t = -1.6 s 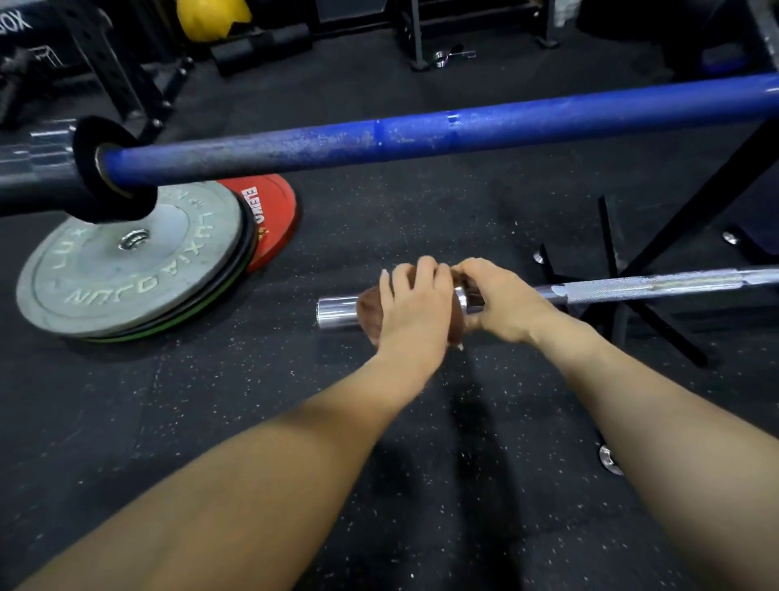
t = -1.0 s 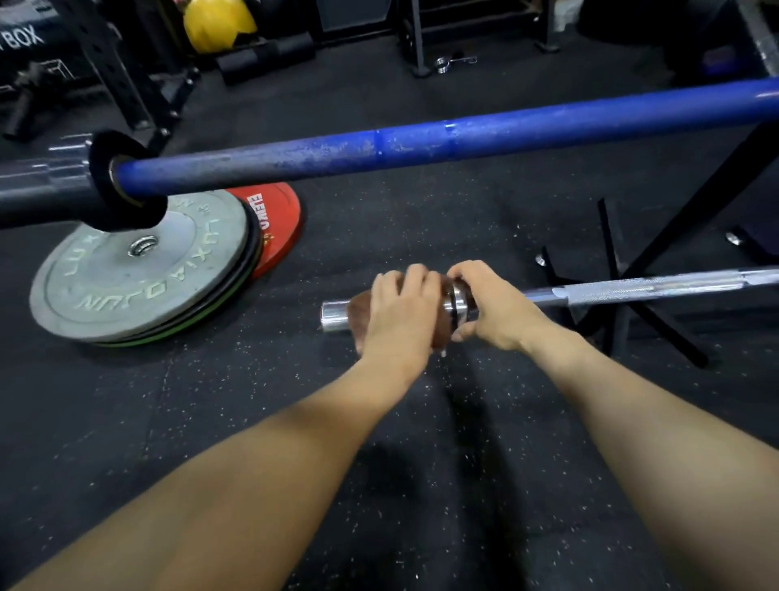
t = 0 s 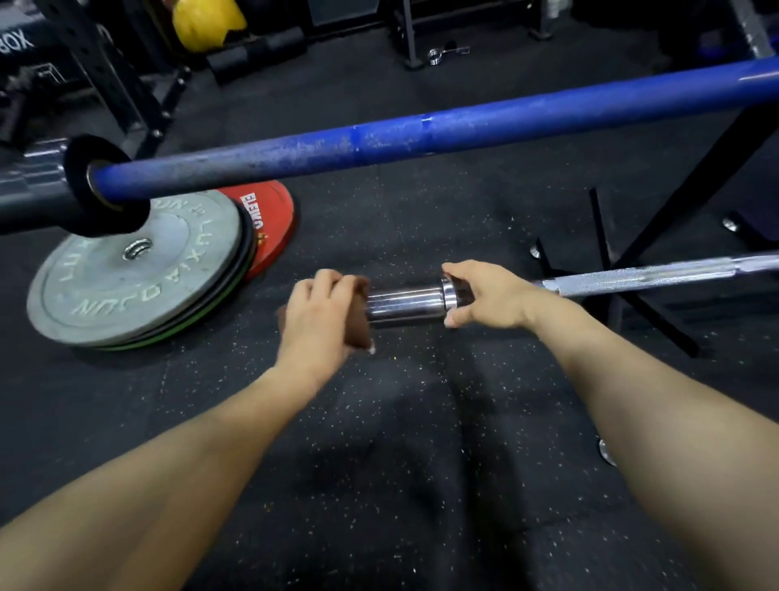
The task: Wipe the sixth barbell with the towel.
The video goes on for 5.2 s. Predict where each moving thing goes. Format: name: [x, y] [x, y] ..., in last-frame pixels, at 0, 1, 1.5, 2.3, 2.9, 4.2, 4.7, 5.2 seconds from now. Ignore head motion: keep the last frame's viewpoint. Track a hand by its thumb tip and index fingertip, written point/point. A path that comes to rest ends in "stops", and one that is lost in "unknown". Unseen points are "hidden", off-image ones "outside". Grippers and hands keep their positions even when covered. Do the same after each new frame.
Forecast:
brown towel: [331, 318] [316, 318] [401, 327] [455, 301] [453, 303] [513, 296] stops
left hand: [368, 350]/[359, 279] [331, 346]/[326, 281] [420, 369]/[398, 284] [472, 334]/[453, 256] [481, 319]/[487, 263] [519, 325]/[522, 255] stops
right hand: [444, 328]/[440, 261] [439, 323]/[442, 264] [507, 330]/[497, 273] [539, 319]/[522, 282] [552, 294]/[529, 280] [638, 273]/[611, 272] [620, 276]/[607, 277] [612, 277]/[608, 282]

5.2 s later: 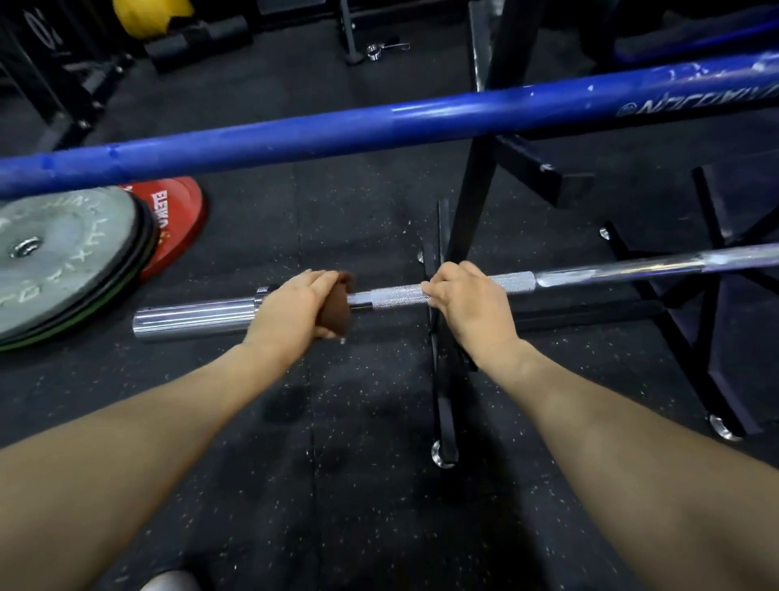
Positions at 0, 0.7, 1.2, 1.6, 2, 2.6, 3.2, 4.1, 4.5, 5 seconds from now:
brown towel: [326, 306] [328, 312] [356, 308] [382, 311] [370, 303] [394, 304] [387, 311] [400, 302] [349, 311] [366, 311]
left hand: [333, 337]/[343, 268] [361, 335]/[344, 267] [383, 321]/[375, 278] [427, 305]/[408, 279] [412, 309]/[390, 283] [443, 297]/[414, 280] [423, 300]/[396, 281] [442, 298]/[418, 278] [384, 303]/[358, 286] [405, 297]/[376, 285]
right hand: [432, 288]/[434, 293] [427, 294]/[429, 290] [465, 300]/[454, 278] [458, 288]/[451, 276] [460, 288]/[455, 275] [459, 287]/[455, 275] [466, 286]/[464, 278] stops

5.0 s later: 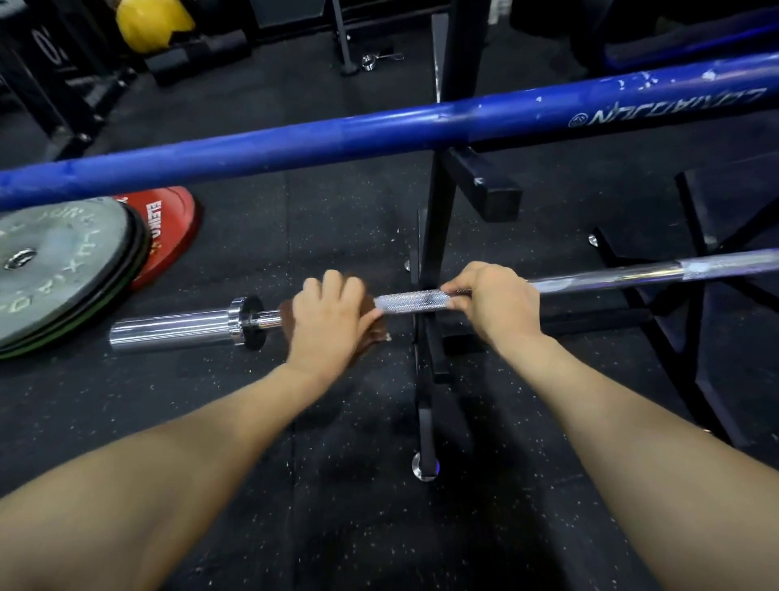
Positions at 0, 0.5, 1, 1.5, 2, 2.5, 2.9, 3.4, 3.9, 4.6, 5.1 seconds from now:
brown towel: [341, 322] [357, 316] [388, 326] [443, 313] [486, 309] [538, 310] [496, 309] [492, 302] [493, 303] [501, 308] [546, 306]
left hand: [379, 308]/[352, 295] [393, 322]/[368, 300] [424, 336]/[402, 313] [493, 307]/[473, 279] [542, 290]/[516, 271] [583, 285]/[556, 263] [541, 297]/[517, 263] [499, 345]/[506, 261] [492, 337]/[508, 253] [527, 321]/[514, 255] [567, 320]/[559, 254]
right hand: [447, 294]/[441, 284] [488, 293]/[476, 278] [492, 294]/[478, 280] [507, 291]/[498, 277] [572, 286]/[564, 268] [579, 285]/[568, 278] [586, 290]/[577, 271] [589, 293]/[574, 281] [593, 304]/[566, 263] [616, 284]/[593, 271] [632, 268]/[623, 266]

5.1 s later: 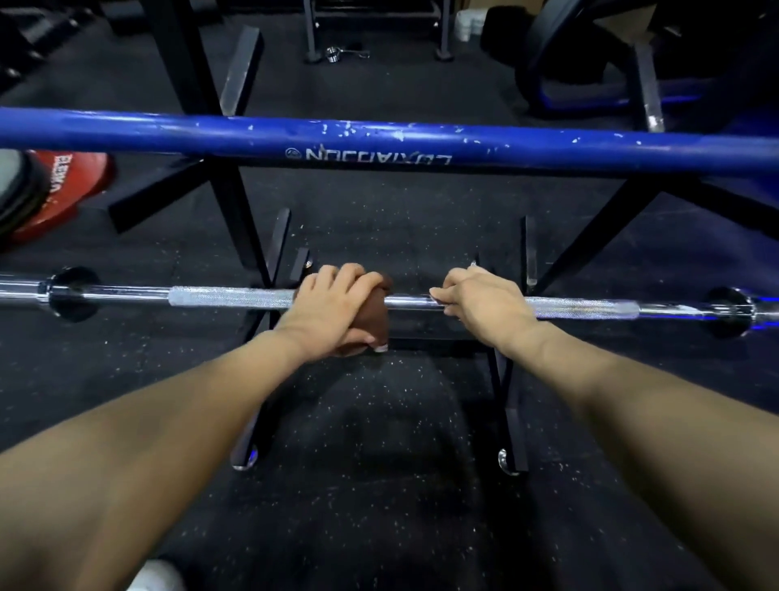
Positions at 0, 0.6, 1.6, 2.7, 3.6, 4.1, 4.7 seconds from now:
brown towel: [360, 319] [368, 314] [449, 314] [493, 321] [454, 322] [459, 323] [438, 323]
left hand: [377, 335]/[382, 273] [382, 339]/[390, 275] [482, 338]/[490, 277] [536, 322]/[508, 278] [484, 318]/[467, 290] [490, 312]/[463, 288] [466, 306]/[437, 286]
right hand: [444, 296]/[443, 293] [447, 304]/[445, 294] [539, 315]/[523, 296] [541, 308]/[533, 302] [559, 306]/[561, 294] [553, 308]/[559, 293] [554, 308]/[560, 295]

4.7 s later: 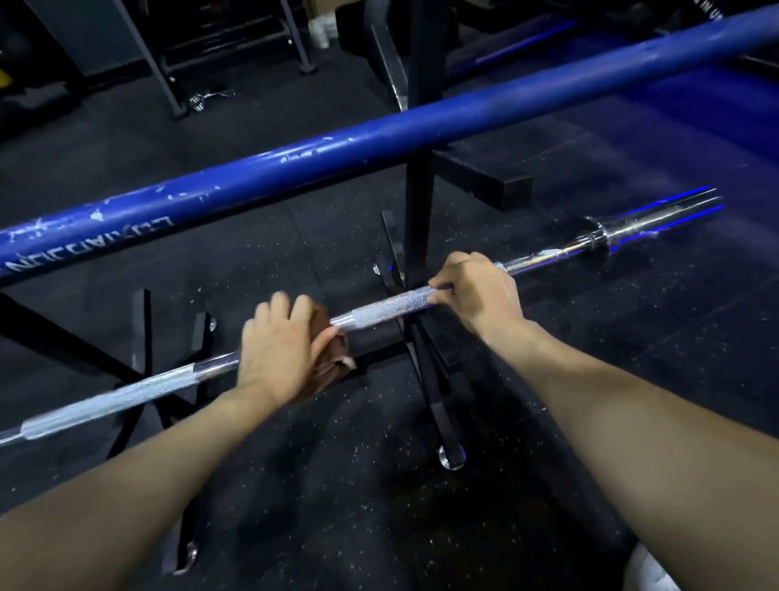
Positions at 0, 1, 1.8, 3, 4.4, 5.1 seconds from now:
brown towel: [314, 353] [336, 345] [383, 329] [371, 331] [313, 424] [209, 572]
left hand: [335, 327]/[303, 316] [355, 319]/[323, 307] [405, 275]/[376, 268] [389, 304]/[363, 289] [306, 326]/[307, 327] [146, 489]/[138, 463]
right hand: [426, 296]/[431, 279] [428, 294]/[431, 277] [425, 294]/[429, 279] [436, 298]/[432, 279] [324, 362]/[311, 378] [206, 499]/[208, 484]

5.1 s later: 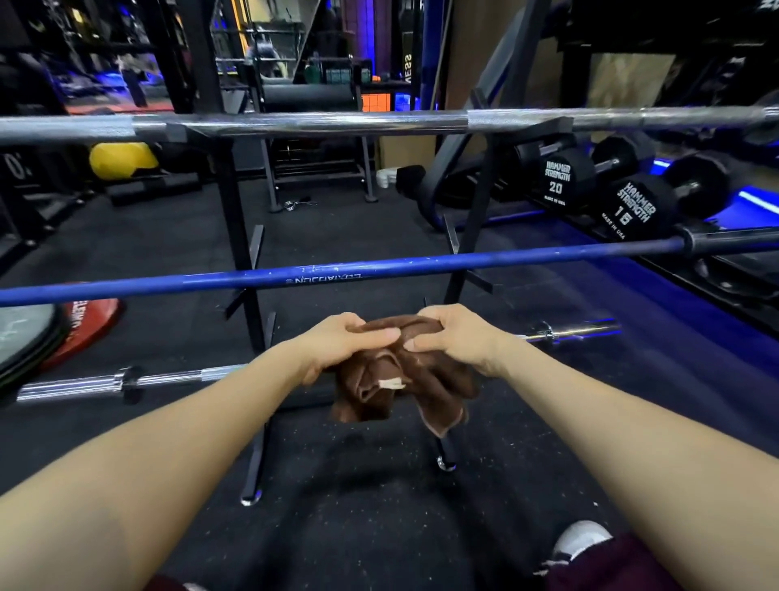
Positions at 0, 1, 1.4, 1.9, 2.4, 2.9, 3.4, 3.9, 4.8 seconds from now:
brown towel: [399, 369] [387, 362] [391, 358] [418, 351] [394, 330] [416, 366] [413, 326] [373, 351] [358, 353]
left hand: [398, 334]/[380, 339] [357, 301]/[388, 326] [385, 299]/[407, 324] [393, 323]/[410, 383] [388, 317]/[379, 310] [395, 346]/[396, 348] [368, 359]/[365, 333] [352, 361]/[349, 349] [317, 367]/[316, 357]
right hand: [404, 347]/[406, 342] [414, 329]/[396, 323] [412, 304]/[402, 332] [428, 323]/[420, 326] [418, 336]/[414, 348] [411, 350]/[408, 340] [420, 334]/[420, 310] [377, 353]/[370, 341] [354, 356]/[343, 355]

